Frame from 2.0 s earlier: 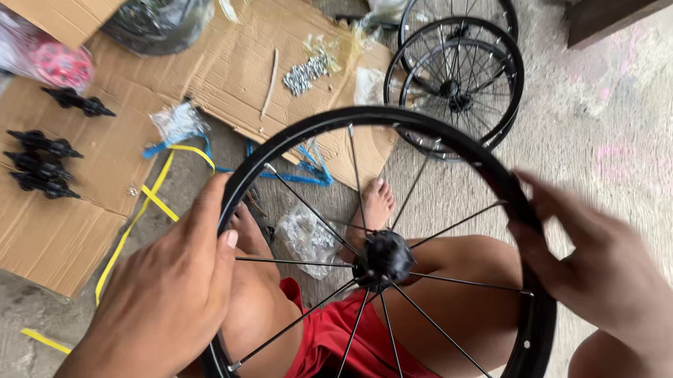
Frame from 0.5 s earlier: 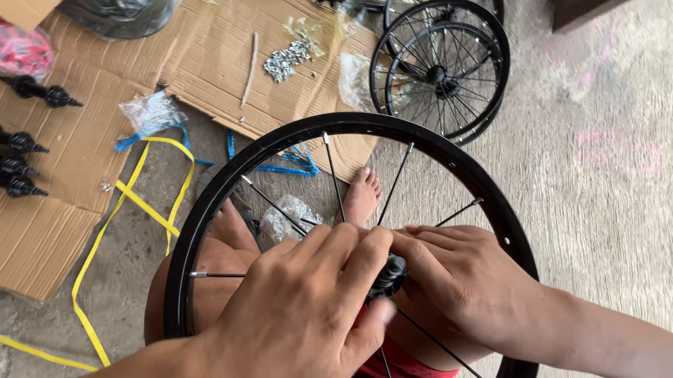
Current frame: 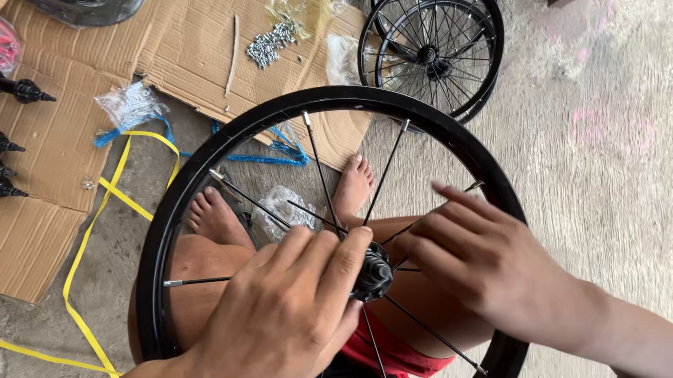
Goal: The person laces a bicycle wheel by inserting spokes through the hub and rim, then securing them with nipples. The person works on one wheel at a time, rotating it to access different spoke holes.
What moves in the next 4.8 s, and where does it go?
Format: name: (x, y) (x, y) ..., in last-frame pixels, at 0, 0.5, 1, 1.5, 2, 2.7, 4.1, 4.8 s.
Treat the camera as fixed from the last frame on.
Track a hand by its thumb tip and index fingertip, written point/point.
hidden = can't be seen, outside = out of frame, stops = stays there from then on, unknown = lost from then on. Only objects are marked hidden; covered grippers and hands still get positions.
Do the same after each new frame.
black partly laced bicycle wheel: (355, 273) (363, 275) (376, 279) (365, 268) (362, 269) (357, 274) (347, 277) (335, 264)
left hand: (352, 313)/(359, 226) (395, 327)/(410, 280) (373, 335)/(380, 311) (396, 334)/(390, 297) (385, 338)/(364, 316) (371, 297)/(346, 275) (315, 275)/(312, 254) (299, 284)/(278, 263)
right hand: (428, 267)/(411, 240) (457, 318)/(425, 277) (394, 293)/(387, 258) (437, 283)/(429, 236) (440, 310)/(414, 273) (417, 283)/(383, 267) (375, 271)/(361, 260) (385, 308)/(354, 296)

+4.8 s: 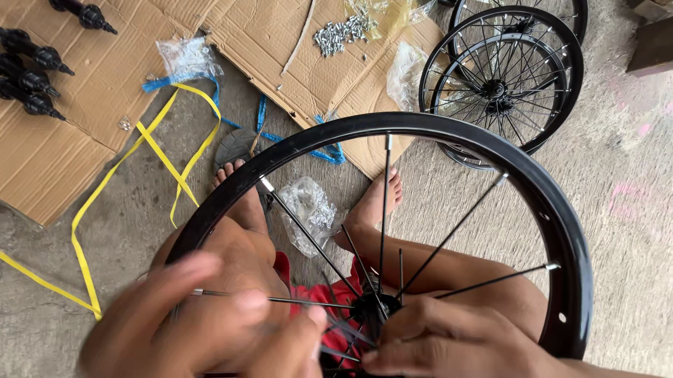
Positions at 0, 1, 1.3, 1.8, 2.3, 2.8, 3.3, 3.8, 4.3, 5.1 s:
black partly laced bicycle wheel: (375, 312) (385, 315) (385, 315) (391, 311) (387, 307) (388, 309) (387, 316) (390, 317) (392, 317) (383, 320)
left hand: (337, 324)/(327, 304) (381, 366)/(376, 343) (381, 362)/(378, 333) (374, 362)/(368, 333) (370, 353)/(373, 308) (376, 342)/(379, 304) (361, 358)/(363, 331) (361, 361)/(371, 329) (377, 350)/(390, 320) (362, 372)/(384, 339)
right hand: (411, 367)/(383, 347) (417, 356)/(407, 330) (415, 369)/(410, 334) outside/(411, 331) (416, 361)/(391, 309) (406, 343)/(396, 297) (431, 331)/(428, 300) (418, 345)/(414, 315) (422, 368)/(416, 340) outside/(416, 340)

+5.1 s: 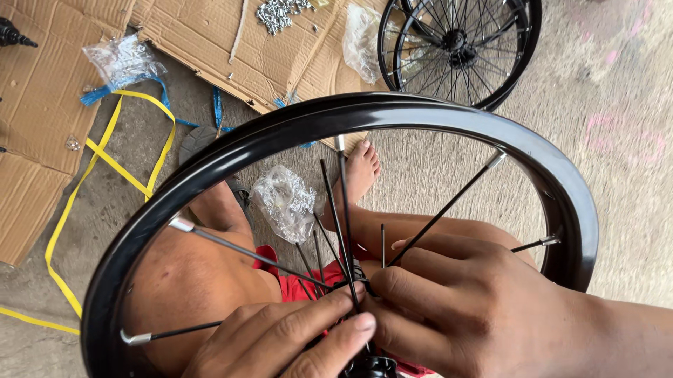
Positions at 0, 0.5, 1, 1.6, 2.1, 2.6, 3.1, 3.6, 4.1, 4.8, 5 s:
black partly laced bicycle wheel: (355, 296) (351, 299) (354, 294) (346, 299) (350, 297) (349, 296) (357, 299) (352, 305) (350, 299) (345, 306) (344, 306)
left hand: (343, 350)/(359, 314) (351, 349)/(365, 332) (339, 375)/(369, 337) outside/(359, 365) (338, 376)/(364, 360) (340, 363)/(367, 351) outside/(379, 338) (377, 332)/(385, 290) (347, 358)/(347, 340) (351, 358)/(340, 331) (347, 356)/(337, 329)
right hand: (403, 357)/(389, 310) (411, 356)/(397, 330) (406, 341)/(401, 312) (406, 347)/(386, 321) (417, 341)/(403, 308) (427, 355)/(429, 330) outside/(477, 374) (439, 319)/(445, 283) (392, 347)/(360, 297) (367, 340)/(368, 306) (371, 305)/(370, 313)

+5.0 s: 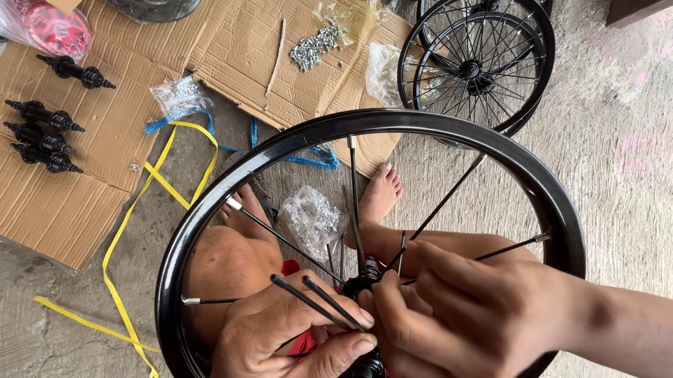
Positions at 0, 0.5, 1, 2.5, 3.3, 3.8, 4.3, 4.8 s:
black partly laced bicycle wheel: (365, 294) (369, 296) (374, 308) (377, 296) (321, 293) (281, 289) (279, 272) (295, 278)
left hand: (368, 340)/(358, 313) (381, 326)/(372, 307) (390, 278)/(388, 201) (380, 259)/(389, 250) (366, 282)/(366, 285) (312, 297)/(312, 293) (300, 256)/(312, 261) (316, 219)/(329, 238)
right hand: (389, 294)/(387, 298) (485, 347)/(451, 322) (402, 292)/(402, 269) (413, 288)/(397, 211) (403, 296)/(375, 235) (334, 49)/(338, 33) (332, 55)/(329, 54) (315, 60)/(307, 48)

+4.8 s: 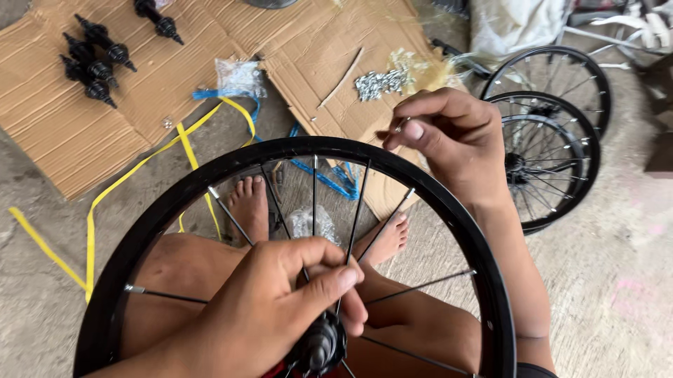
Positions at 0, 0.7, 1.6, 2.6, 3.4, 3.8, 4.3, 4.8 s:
left hand: (355, 276)/(357, 296) (360, 264)/(365, 291) (359, 259)/(371, 281) (360, 256)/(378, 267) (355, 259)/(361, 284) stops
right hand: (406, 126)/(402, 112) (393, 151)/(393, 146) (380, 150)/(383, 150) (378, 151)/(374, 152) (378, 163)/(357, 150) (387, 145)/(375, 145) (383, 139)/(377, 135) (376, 127)/(370, 121)

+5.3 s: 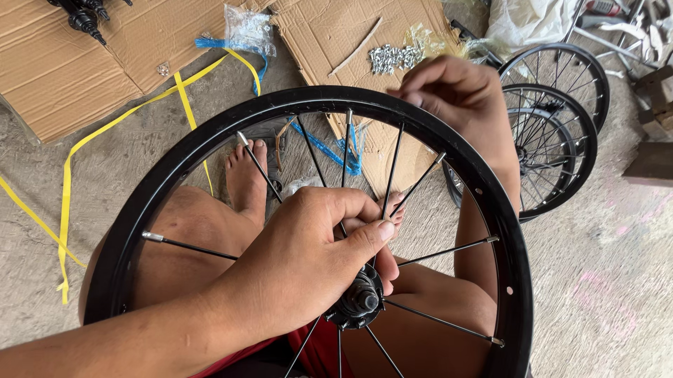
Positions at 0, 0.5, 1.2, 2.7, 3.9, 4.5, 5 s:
black partly laced bicycle wheel: (339, 287) (305, 298) (306, 278) (320, 283) (323, 284) (324, 280) (324, 277)
left hand: (391, 227)/(394, 250) (349, 257)/(352, 253) (345, 258)/(350, 196) (375, 237)/(378, 175) (375, 238)/(376, 178) (375, 236)/(380, 176) (377, 232)/(385, 171)
right hand: (410, 100)/(410, 96) (407, 140)/(411, 129) (408, 114)/(411, 113) (399, 115)/(391, 110) (399, 114)/(391, 119) (398, 113)/(389, 110) (399, 113)/(387, 108)

